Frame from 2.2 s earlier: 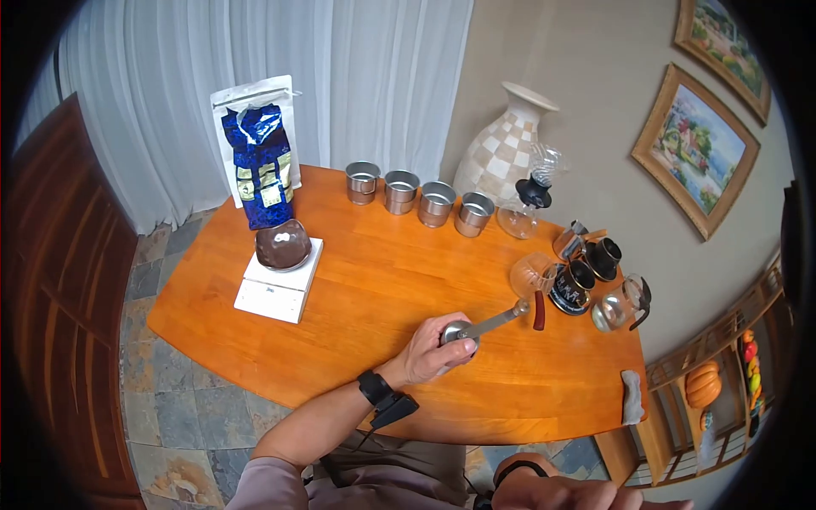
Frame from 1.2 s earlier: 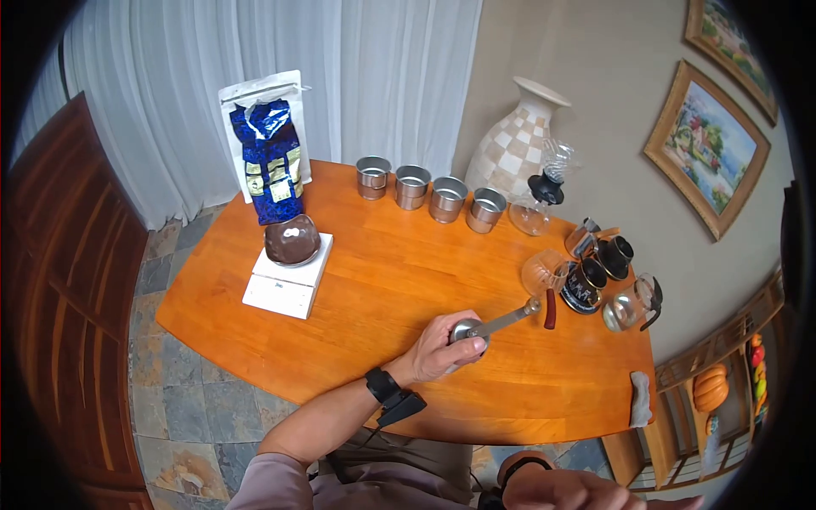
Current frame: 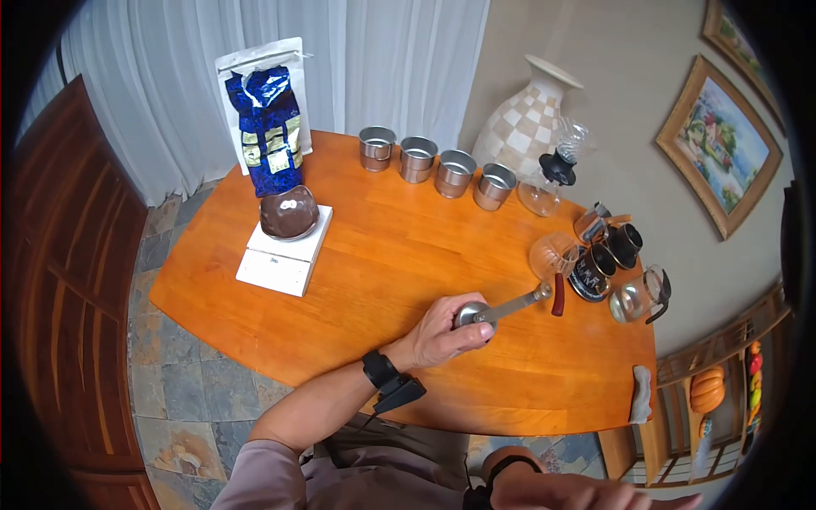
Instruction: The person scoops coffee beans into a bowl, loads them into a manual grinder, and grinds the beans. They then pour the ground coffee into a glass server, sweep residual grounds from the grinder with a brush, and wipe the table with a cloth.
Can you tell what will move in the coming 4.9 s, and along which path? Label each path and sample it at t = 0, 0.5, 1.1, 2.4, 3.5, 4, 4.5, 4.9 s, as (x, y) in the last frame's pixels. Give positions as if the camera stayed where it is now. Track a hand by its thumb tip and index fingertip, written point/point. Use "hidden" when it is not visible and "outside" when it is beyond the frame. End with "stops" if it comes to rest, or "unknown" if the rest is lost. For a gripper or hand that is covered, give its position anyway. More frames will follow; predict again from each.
left hand: (495, 326)/(482, 333) (494, 323)/(481, 329) (490, 323)/(488, 320) (490, 319)/(487, 324) (491, 318)/(486, 325) (491, 319)/(487, 327) (465, 296)/(469, 283) (461, 371)/(470, 353)

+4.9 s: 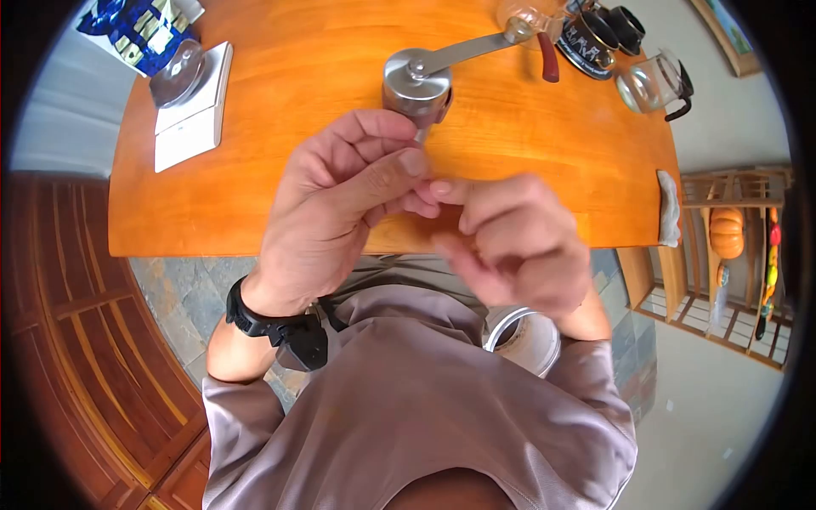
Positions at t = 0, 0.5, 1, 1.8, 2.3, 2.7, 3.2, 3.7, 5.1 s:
left hand: (399, 156)/(410, 125) (432, 180)/(424, 148) (389, 157)/(415, 148) (363, 165)/(383, 156) (400, 191)/(397, 165) (379, 177)/(398, 170) (390, 193)/(395, 175) (380, 193)/(395, 185) outside/(515, 495)
right hand: (448, 230)/(519, 256) (478, 258)/(502, 255) (461, 248)/(478, 239) (433, 248)/(396, 247) (449, 250)/(397, 243) (449, 261)/(403, 246) (469, 282)/(405, 244) (465, 280)/(405, 246) (470, 190)/(470, 152)

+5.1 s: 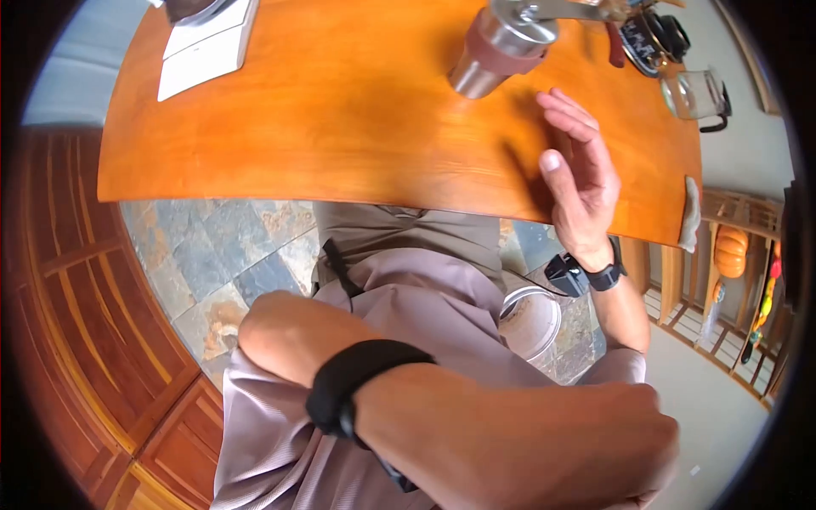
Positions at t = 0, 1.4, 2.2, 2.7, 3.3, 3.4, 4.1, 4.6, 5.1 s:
left hand: outside/(588, 486) (561, 436)/(633, 388) (557, 427)/(546, 362) (521, 450)/(556, 404) (390, 179)/(323, 157) (382, 177)/(313, 159) (464, 259)/(471, 169) (533, 132)/(532, 174) (411, 488)/(607, 324)

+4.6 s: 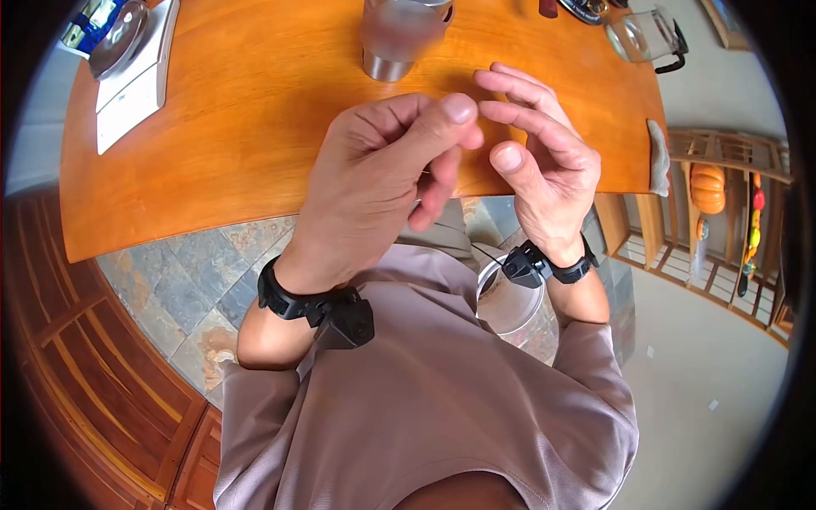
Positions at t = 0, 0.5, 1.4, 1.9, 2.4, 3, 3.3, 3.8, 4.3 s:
left hand: (451, 106)/(460, 153) outside/(549, 330) (438, 483)/(637, 350) outside/(435, 452) outside/(296, 426) unknown
right hand: (472, 152)/(481, 109) (486, 124)/(473, 96) outside outside outside unknown

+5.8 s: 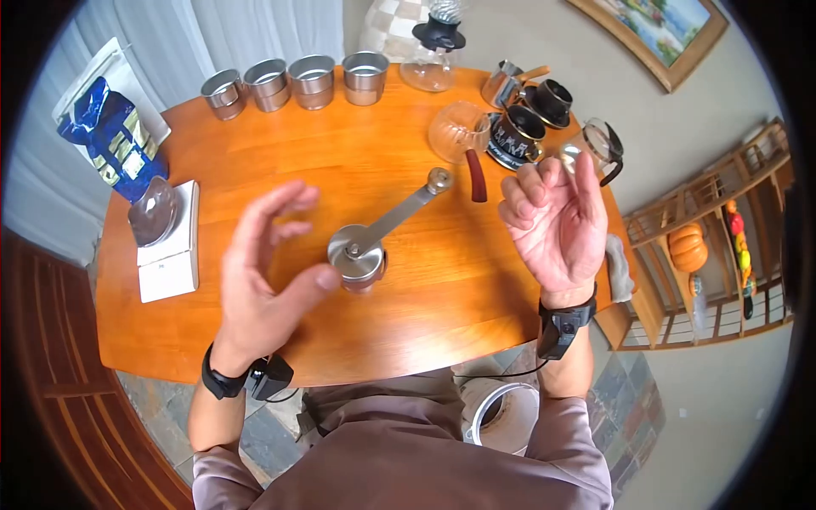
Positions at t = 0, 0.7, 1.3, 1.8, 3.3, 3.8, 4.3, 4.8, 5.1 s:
steel manual coffee grinder: (358, 260) (363, 256) (375, 266) hidden (351, 226) (334, 237) (310, 227) (280, 218) (297, 227)
left hand: (336, 277)/(296, 183) (393, 269)/(380, 228) (401, 286)/(391, 253) (393, 295)/(386, 261) (379, 245)/(364, 220) (353, 239)/(343, 214) (331, 229)/(317, 212) (301, 220)/(294, 199) (312, 229)/(318, 209)
right hand: (585, 154)/(560, 184) (457, 185)/(462, 161) (463, 252)/(481, 234) (253, 307)/(267, 278) (412, 171)/(446, 175) (347, 335)/(378, 317) (353, 150)/(361, 174) (303, 305)/(338, 291) (295, 328)/(322, 297)

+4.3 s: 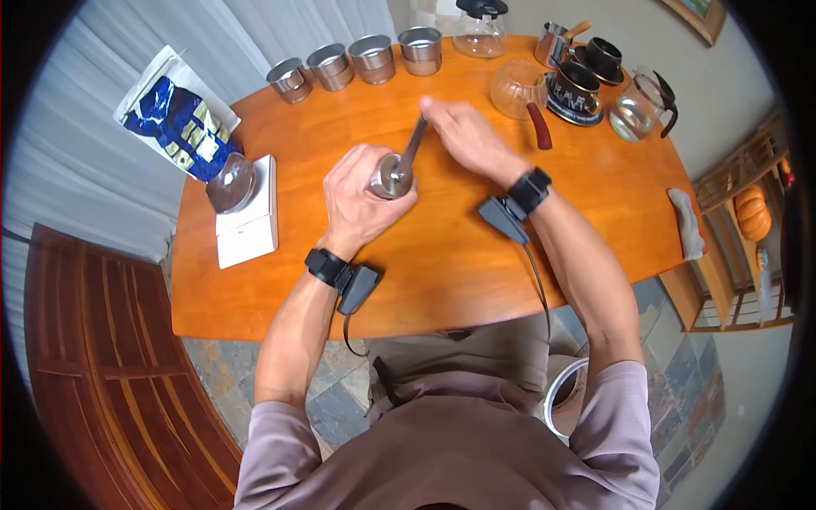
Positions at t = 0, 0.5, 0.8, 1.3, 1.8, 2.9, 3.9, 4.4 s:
steel manual coffee grinder: (386, 180) (358, 173) (375, 178) (377, 187) (380, 192) (340, 158) (378, 180) (348, 157)
left hand: (406, 180)/(392, 163) (377, 177)/(369, 157) (388, 184)/(392, 163) (404, 193)/(399, 177) (404, 202)/(402, 186) (369, 157)/(344, 139) (394, 184)/(387, 159) (376, 163)/(356, 151)
right hand: (419, 105)/(430, 130) (381, 251)/(415, 240) (372, 268)/(399, 240) (418, 152)/(429, 158) (442, 141)/(443, 84) (400, 204)/(388, 148) (441, 137)/(452, 134) (582, 196)/(549, 174)

